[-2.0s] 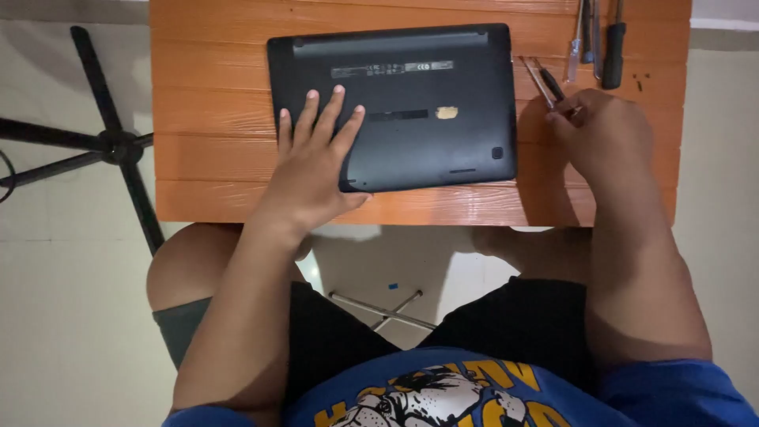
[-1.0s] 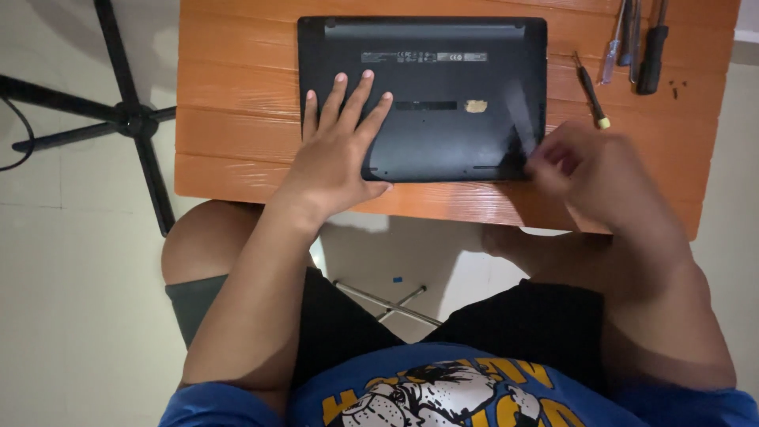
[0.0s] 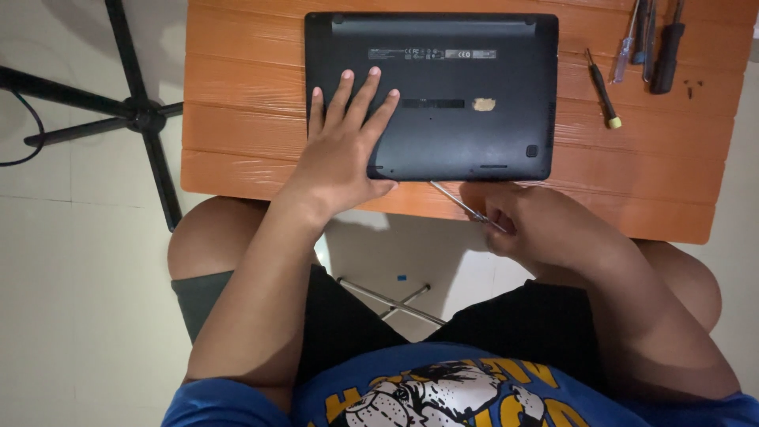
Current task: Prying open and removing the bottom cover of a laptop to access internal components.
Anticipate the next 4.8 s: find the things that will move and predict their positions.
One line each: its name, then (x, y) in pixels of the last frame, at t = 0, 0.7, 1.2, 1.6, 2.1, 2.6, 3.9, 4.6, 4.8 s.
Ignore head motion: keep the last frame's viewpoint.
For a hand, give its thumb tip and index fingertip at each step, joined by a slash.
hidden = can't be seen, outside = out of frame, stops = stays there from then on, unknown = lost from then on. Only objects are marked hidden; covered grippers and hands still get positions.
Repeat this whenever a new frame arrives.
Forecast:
clear-handled flat screwdriver: (466, 208) (464, 207) (452, 203) (437, 216) (434, 202) hidden (430, 196) stops
right hand: (490, 234)/(496, 229) (489, 231)/(502, 233) (473, 230)/(472, 207) (447, 256)/(445, 224) (443, 252)/(435, 197) (443, 246)/(432, 186) (442, 244)/(431, 219) (436, 241)/(428, 234) (444, 243)/(440, 240)

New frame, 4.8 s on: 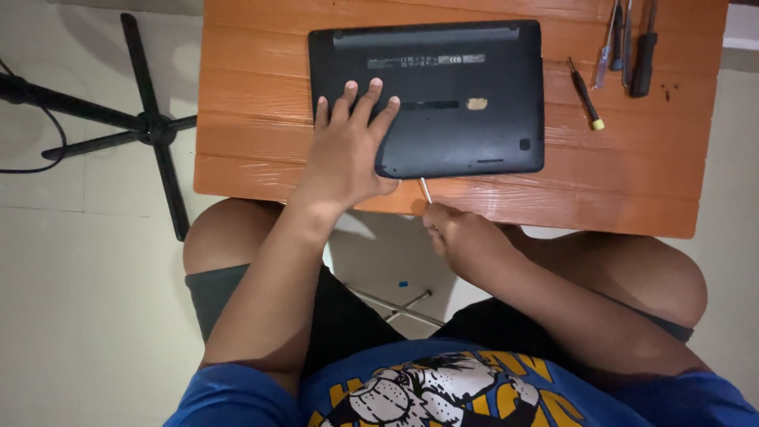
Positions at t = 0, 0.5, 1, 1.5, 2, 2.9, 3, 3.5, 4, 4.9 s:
clear-handled flat screwdriver: (428, 198) (433, 201) (437, 205) (432, 211) (404, 210) (399, 198) (394, 190) hidden hidden (404, 183)
left hand: (394, 188)/(395, 101) (386, 183)/(381, 92) (364, 187)/(374, 109) (369, 190)/(377, 115) (371, 189)/(379, 114) (364, 190)/(371, 100) (370, 191)/(371, 100) (370, 192)/(371, 102) (367, 191)/(370, 101) (364, 189)/(367, 99)
right hand: (440, 238)/(437, 235) (438, 235)/(439, 228) (442, 233)/(442, 226) (451, 250)/(449, 243) (424, 241)/(415, 237) (422, 230)/(400, 214) (413, 221)/(396, 201) (408, 198)/(401, 188) (404, 197)/(393, 189) (418, 210)/(410, 188)

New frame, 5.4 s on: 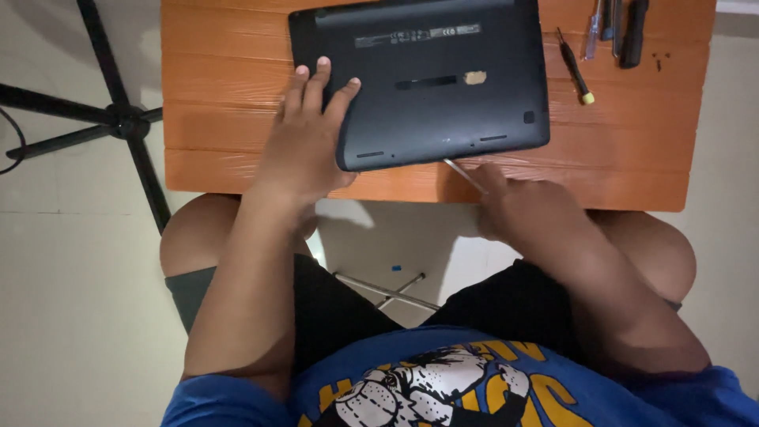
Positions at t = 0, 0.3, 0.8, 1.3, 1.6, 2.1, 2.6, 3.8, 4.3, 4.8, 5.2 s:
clear-handled flat screwdriver: (471, 181) (557, 168) (558, 157) (577, 156) (602, 158) (586, 167) (618, 176) (577, 144) (613, 131) (661, 56) (652, 57)
left hand: (351, 179)/(354, 82) (345, 176)/(350, 78) (339, 168)/(345, 72) (448, 157)/(444, 99) (446, 160)/(444, 102) (448, 162)/(446, 102) (443, 156)/(444, 107) (322, 88)/(294, 132) (330, 97)/(300, 115) (327, 96)/(297, 131) (327, 97)/(299, 130)
right hand: (497, 217)/(491, 177) (501, 221)/(506, 163) (517, 203)/(519, 180) (510, 169)/(514, 178) (504, 168)/(513, 183) (507, 170)/(511, 183) (512, 190)/(503, 180) (543, 112)/(550, 110) (533, 155)/(545, 141) (613, 105)/(605, 113) (609, 97)/(607, 107)

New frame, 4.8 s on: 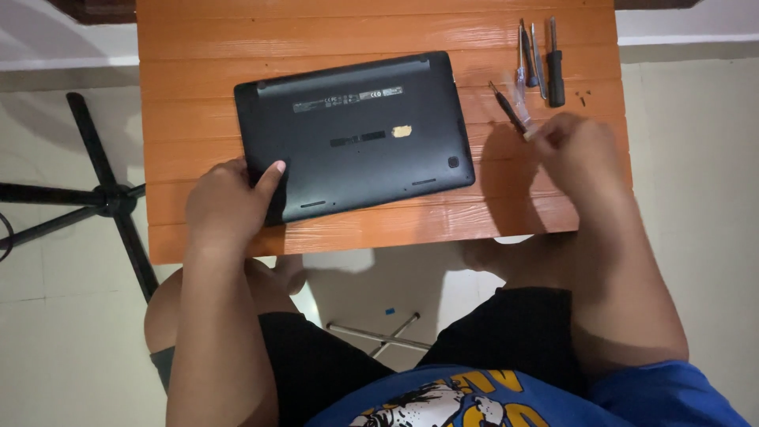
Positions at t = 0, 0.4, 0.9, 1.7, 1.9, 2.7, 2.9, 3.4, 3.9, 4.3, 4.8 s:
black laptop: (353, 138) (355, 136) (357, 136) (357, 137) (356, 133) (367, 106) stops
clear-handled flat screwdriver: (522, 110) (526, 108) (517, 105) (462, 107) stops
left hand: (278, 162)/(255, 196) (278, 163)/(257, 195) (279, 163)/(251, 193) (278, 163)/(254, 174) (277, 162)/(250, 160) (216, 110)/(235, 121) (200, 126)/(229, 105) (228, 128)/(227, 106) (223, 128)/(229, 105) (284, 147)/(224, 96) (300, 146)/(223, 107)
right hand: (542, 140)/(538, 147) (540, 133)/(542, 141) (542, 124)/(539, 130) (469, 151)/(473, 140) (461, 156)/(467, 144) (509, 123)/(496, 99) (528, 119)/(506, 93) (519, 116)/(511, 81) (519, 115)/(509, 83) (514, 112)/(504, 84) (530, 114)/(510, 87)

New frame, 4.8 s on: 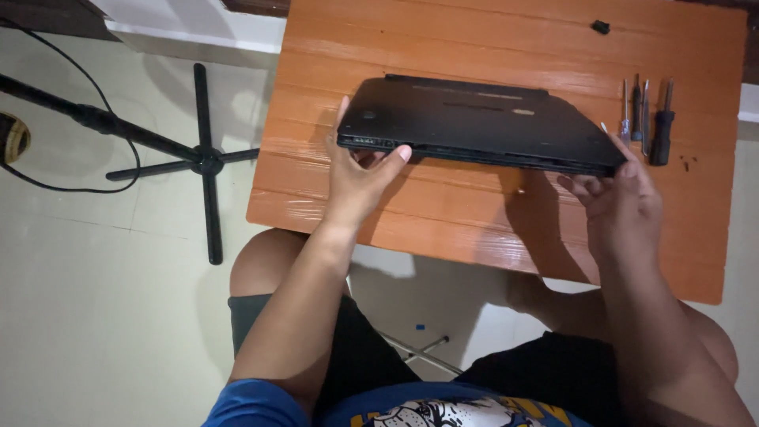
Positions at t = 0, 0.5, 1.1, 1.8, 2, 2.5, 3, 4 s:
black laptop: (474, 123) (468, 125) (443, 132) (460, 208) (472, 200) (571, 116) (582, 138) (504, 146)
left hand: (404, 149)/(344, 102) (400, 149)/(326, 128) (418, 170)/(416, 171) (383, 187)/(398, 171) (400, 168)/(425, 163) (359, 169)/(419, 156) (331, 163)/(384, 154) (291, 138)/(367, 152)
right hand: (631, 165)/(610, 135) (623, 169)/(609, 138) (577, 197)/(579, 163) (594, 203)/(529, 199) (547, 211)/(531, 206) (584, 185)/(584, 168) (605, 187)/(603, 149) (569, 163)/(577, 144)

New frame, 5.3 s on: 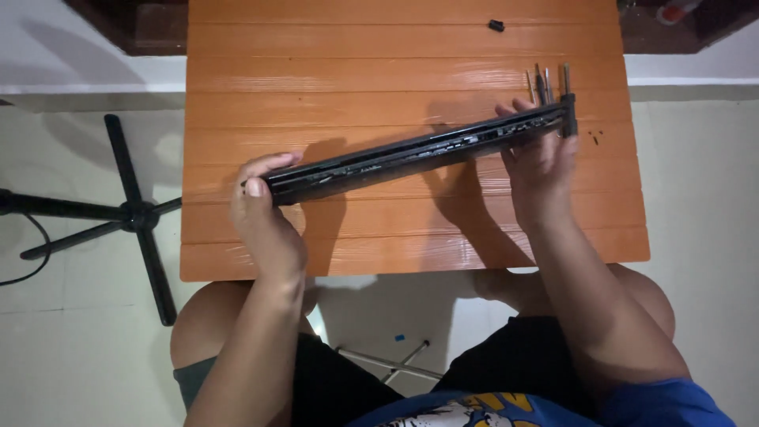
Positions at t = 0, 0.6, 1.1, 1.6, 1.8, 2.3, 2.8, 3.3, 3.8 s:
black laptop: (417, 155) (429, 172) (436, 173) (442, 179) (442, 181) (445, 187) (443, 198) (440, 202) (420, 195)
left hand: (249, 178)/(288, 161) (304, 212)/(304, 145) (309, 210)/(329, 173) (315, 230)/(332, 194) (318, 230)/(333, 193) (322, 229)/(335, 192) (319, 216)/(331, 182) (315, 207)/(328, 179) (310, 206)/(321, 177)
right hand: (582, 141)/(519, 102) (589, 138)/(530, 105) (586, 146)/(528, 111) (537, 162)/(575, 124) (525, 172)/(536, 145) (522, 187)/(518, 158) (523, 205)/(553, 160) (523, 216)/(553, 166) (515, 202)/(525, 147)

